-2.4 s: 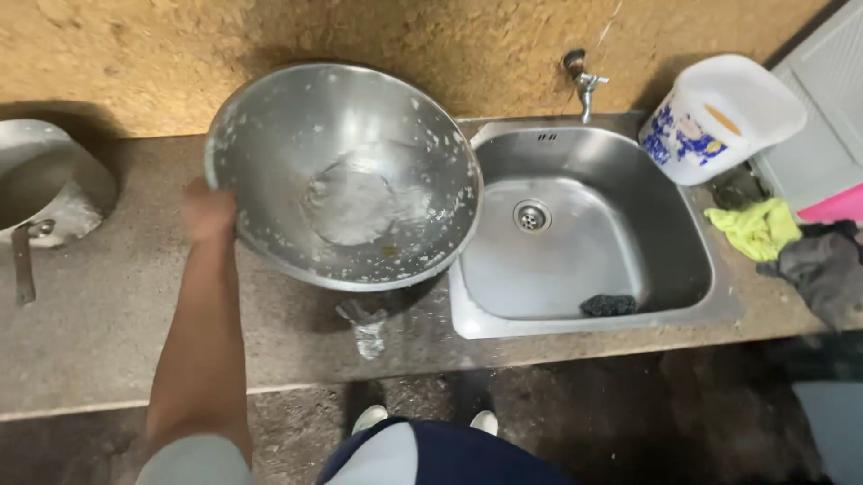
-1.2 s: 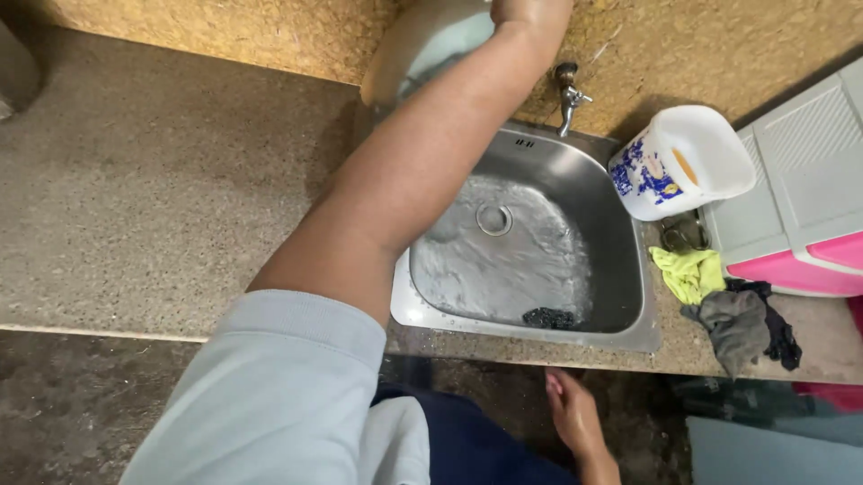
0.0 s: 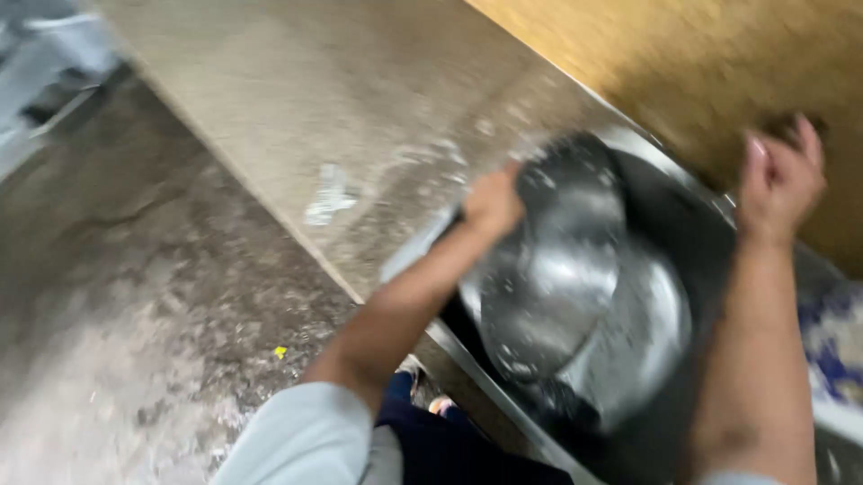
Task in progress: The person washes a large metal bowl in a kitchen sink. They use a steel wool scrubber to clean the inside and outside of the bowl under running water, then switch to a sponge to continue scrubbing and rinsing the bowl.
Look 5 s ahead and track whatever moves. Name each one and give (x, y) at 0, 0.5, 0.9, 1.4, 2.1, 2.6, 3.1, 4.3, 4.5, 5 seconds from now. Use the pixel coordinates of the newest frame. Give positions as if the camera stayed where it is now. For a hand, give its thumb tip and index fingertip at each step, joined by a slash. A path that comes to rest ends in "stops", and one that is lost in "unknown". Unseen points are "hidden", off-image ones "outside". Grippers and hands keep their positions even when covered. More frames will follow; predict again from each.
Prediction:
large metal bowl: (550, 256) (565, 238) (571, 232) (580, 218) (581, 215) (587, 217) (594, 221) (581, 243) stops
dark steel wool scrubber: (564, 401) (564, 401) (603, 354) (605, 265) (576, 240) (580, 295) (603, 302) (571, 267) (571, 267) (519, 216)
chrome tap handle: (751, 155) (751, 155) (751, 155) (751, 155) (751, 155) hidden hidden (790, 169) (782, 167) (782, 172)
left hand: (508, 203)/(518, 174) (515, 200)/(534, 170) (514, 217)/(529, 185) (512, 230)/(532, 195) (511, 232)/(529, 200) (522, 235)/(545, 203) (524, 236)/(551, 202) (513, 231)/(530, 199) (507, 227)/(525, 198) (501, 223)/(514, 198)
right hand: (757, 144)/(749, 134) (655, 334)/(648, 333) (586, 357)/(593, 352) (596, 280)/(593, 267) (574, 258)/(575, 233) (586, 300)/(599, 288) (606, 299)/(630, 296) (784, 156)/(787, 191) (773, 187)/(797, 170) (494, 244)/(507, 225)

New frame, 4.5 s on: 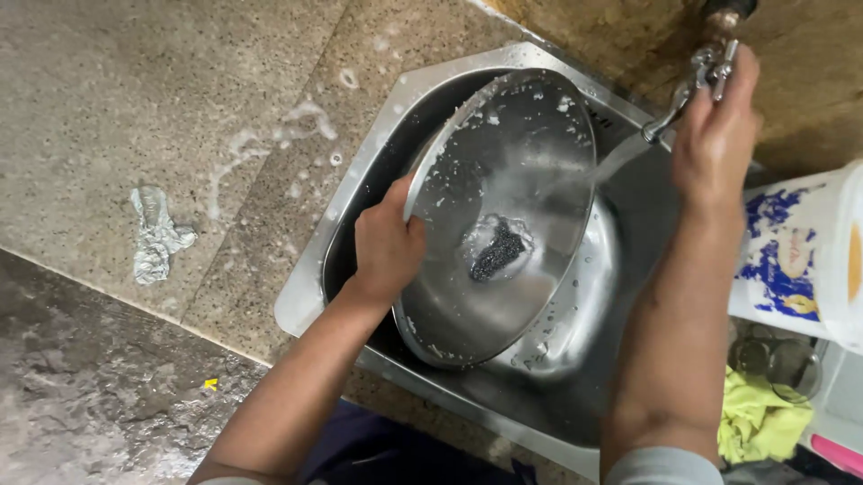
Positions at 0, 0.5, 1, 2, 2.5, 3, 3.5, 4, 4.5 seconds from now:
large metal bowl: (496, 218) (494, 209) (493, 205) (525, 209) (505, 215) (508, 215) (528, 219) stops
dark steel wool scrubber: (498, 251) (418, 204) (417, 194) (528, 249) (470, 274) (443, 319) (546, 261) (449, 333) (461, 334)
left hand: (407, 219)/(419, 173) (399, 211)/(406, 173) (399, 216)/(404, 181) (432, 249)/(392, 198) (428, 209)/(462, 166) (445, 207)/(468, 146) (476, 207)/(514, 150) (480, 219)/(513, 162) (470, 205)/(489, 146)
right hand: (707, 93)/(732, 67) (401, 221)/(410, 192) (411, 212)/(431, 189) (498, 272)/(503, 243) (462, 278)/(462, 253) (438, 316)/(437, 294) (526, 262)/(540, 252) (454, 322)/(445, 298) (424, 315)/(429, 275)

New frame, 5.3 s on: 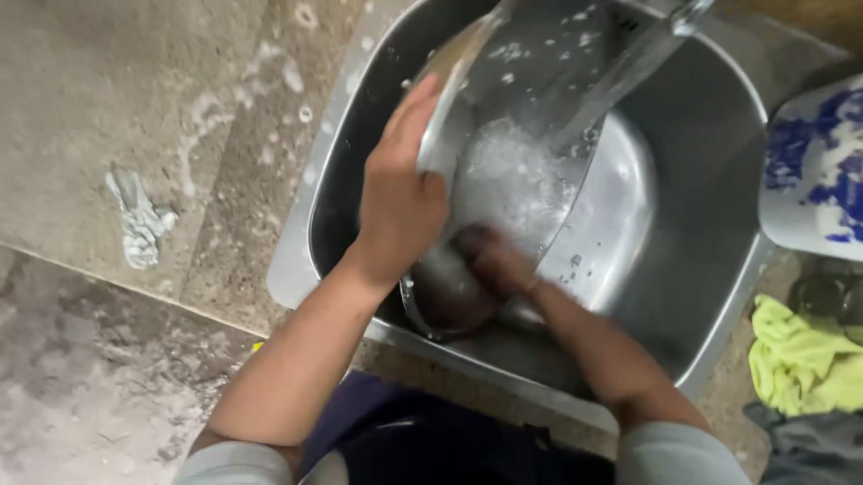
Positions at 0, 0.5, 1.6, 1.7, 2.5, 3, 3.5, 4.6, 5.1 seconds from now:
large metal bowl: (506, 162) (532, 148) (558, 167) (563, 162) (540, 162) (552, 158) (562, 147) (508, 154) (470, 168)
dark steel wool scrubber: (469, 242) (429, 269) (566, 217) (540, 259) (512, 310) (475, 314) (562, 192) (421, 281) (403, 288)
left hand: (418, 191)/(442, 101) (453, 161)/(491, 69) (510, 178)/(564, 93) (509, 182)/(566, 97) (468, 157)/(515, 71) (478, 160)/(543, 75) (473, 156)/(533, 70) (446, 157)/(419, 89) (393, 191)/(409, 98)
right hand: (473, 264)/(463, 248) (427, 252)/(421, 233) (552, 227)/(563, 212) (533, 256)/(551, 243) (501, 336)/(509, 302) (472, 317)/(470, 304) (548, 198)/(562, 168) (443, 333)/(420, 278) (386, 298)/(388, 246)

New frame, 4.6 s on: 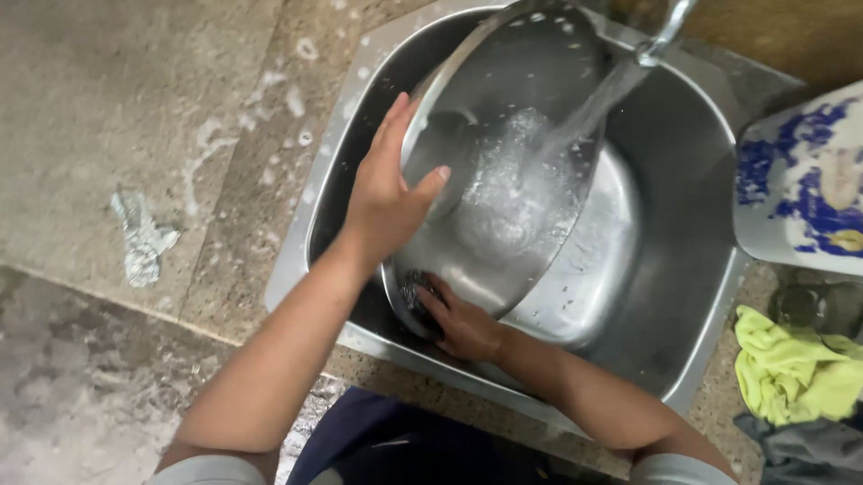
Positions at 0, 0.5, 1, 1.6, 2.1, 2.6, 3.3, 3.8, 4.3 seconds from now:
large metal bowl: (496, 168) (461, 182) (477, 164) (516, 180) (519, 175) (528, 170) (506, 190) (502, 176) (475, 184)
dark steel wool scrubber: (418, 294) (400, 300) (486, 184) (525, 214) (538, 278) (505, 276) (503, 300) (471, 328) (501, 331)
left hand: (438, 172)/(411, 110) (388, 205)/(402, 119) (428, 188)/(448, 98) (465, 202)/(506, 120) (467, 208)/(519, 121) (460, 202)/(516, 116) (443, 180)/(473, 102) (430, 146)/(459, 78) (367, 165)/(394, 103)
right hand: (441, 345)/(417, 290) (384, 309)/(385, 259) (487, 208)/(489, 180) (481, 245)/(479, 215) (539, 290)/(517, 282) (506, 282)/(502, 275) (513, 313)/(497, 292) (487, 345)/(471, 322) (505, 334)/(501, 309)

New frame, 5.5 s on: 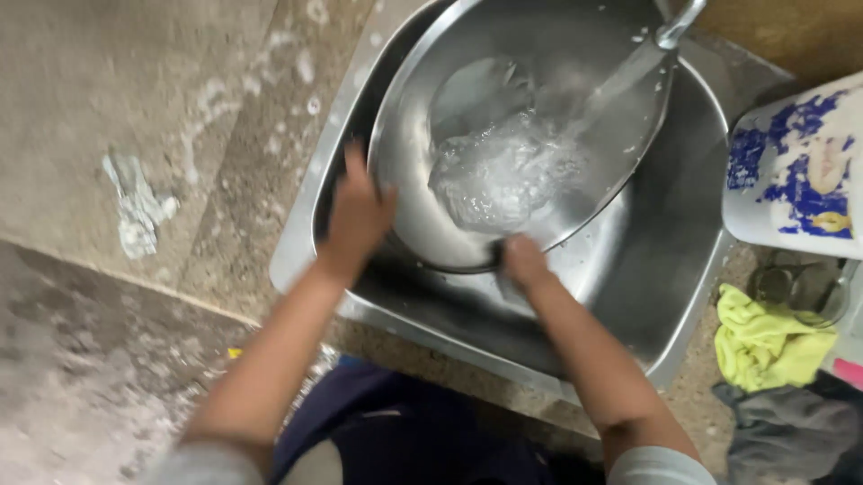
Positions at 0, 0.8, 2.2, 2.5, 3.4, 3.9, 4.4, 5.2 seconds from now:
large metal bowl: (519, 132) (552, 159) (533, 159) (530, 150) (557, 154) (550, 178) (536, 185) (492, 202)
dark steel wool scrubber: (502, 256) (525, 208) (484, 230) (527, 180) (463, 177) (511, 200) (555, 10) (407, 55)
left hand: (393, 172)/(362, 139) (445, 169)/(460, 126) (456, 154)/(496, 63) (456, 145)/(506, 52) (469, 141)/(512, 62) (453, 160)/(482, 83) (438, 183)/(443, 119) (394, 163)/(393, 120)
right hand: (499, 249)/(500, 245) (514, 210)/(517, 191) (478, 229)/(475, 229) (512, 191)/(514, 171) (463, 188)/(477, 172) (512, 199)/(511, 182) (541, 25)/outside (409, 48)/(417, 57)

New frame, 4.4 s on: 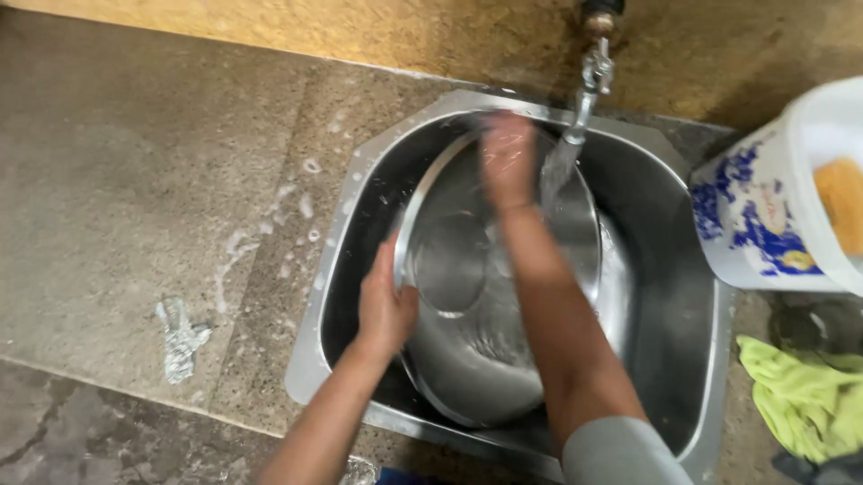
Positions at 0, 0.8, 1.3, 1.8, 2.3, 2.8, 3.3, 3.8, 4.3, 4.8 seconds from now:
large metal bowl: (496, 269) (468, 288) (477, 296) (482, 302) (486, 298) (491, 299) (500, 288) (493, 288) (485, 289) (486, 294)
dark steel wool scrubber: (496, 124) (383, 179) (497, 184) (496, 181) (510, 190) (423, 208) (382, 246) (460, 170) (564, 179) (596, 220)
left hand: (409, 281)/(405, 228) (378, 267)/(373, 232) (380, 289)/(377, 255) (377, 286)/(376, 260) (384, 284)/(388, 262) (391, 276)/(395, 251) (392, 275)/(390, 254) (390, 287)/(382, 262) (392, 290)/(386, 261) (384, 301)/(380, 274)
right hand: (489, 137)/(499, 113) (384, 174)/(393, 178) (488, 149)/(496, 157) (490, 165)/(495, 167) (505, 175)/(506, 178) (450, 200)/(428, 187) (383, 237)/(394, 242) (459, 168)/(465, 168) (555, 158)/(561, 170) (594, 201)/(605, 213)

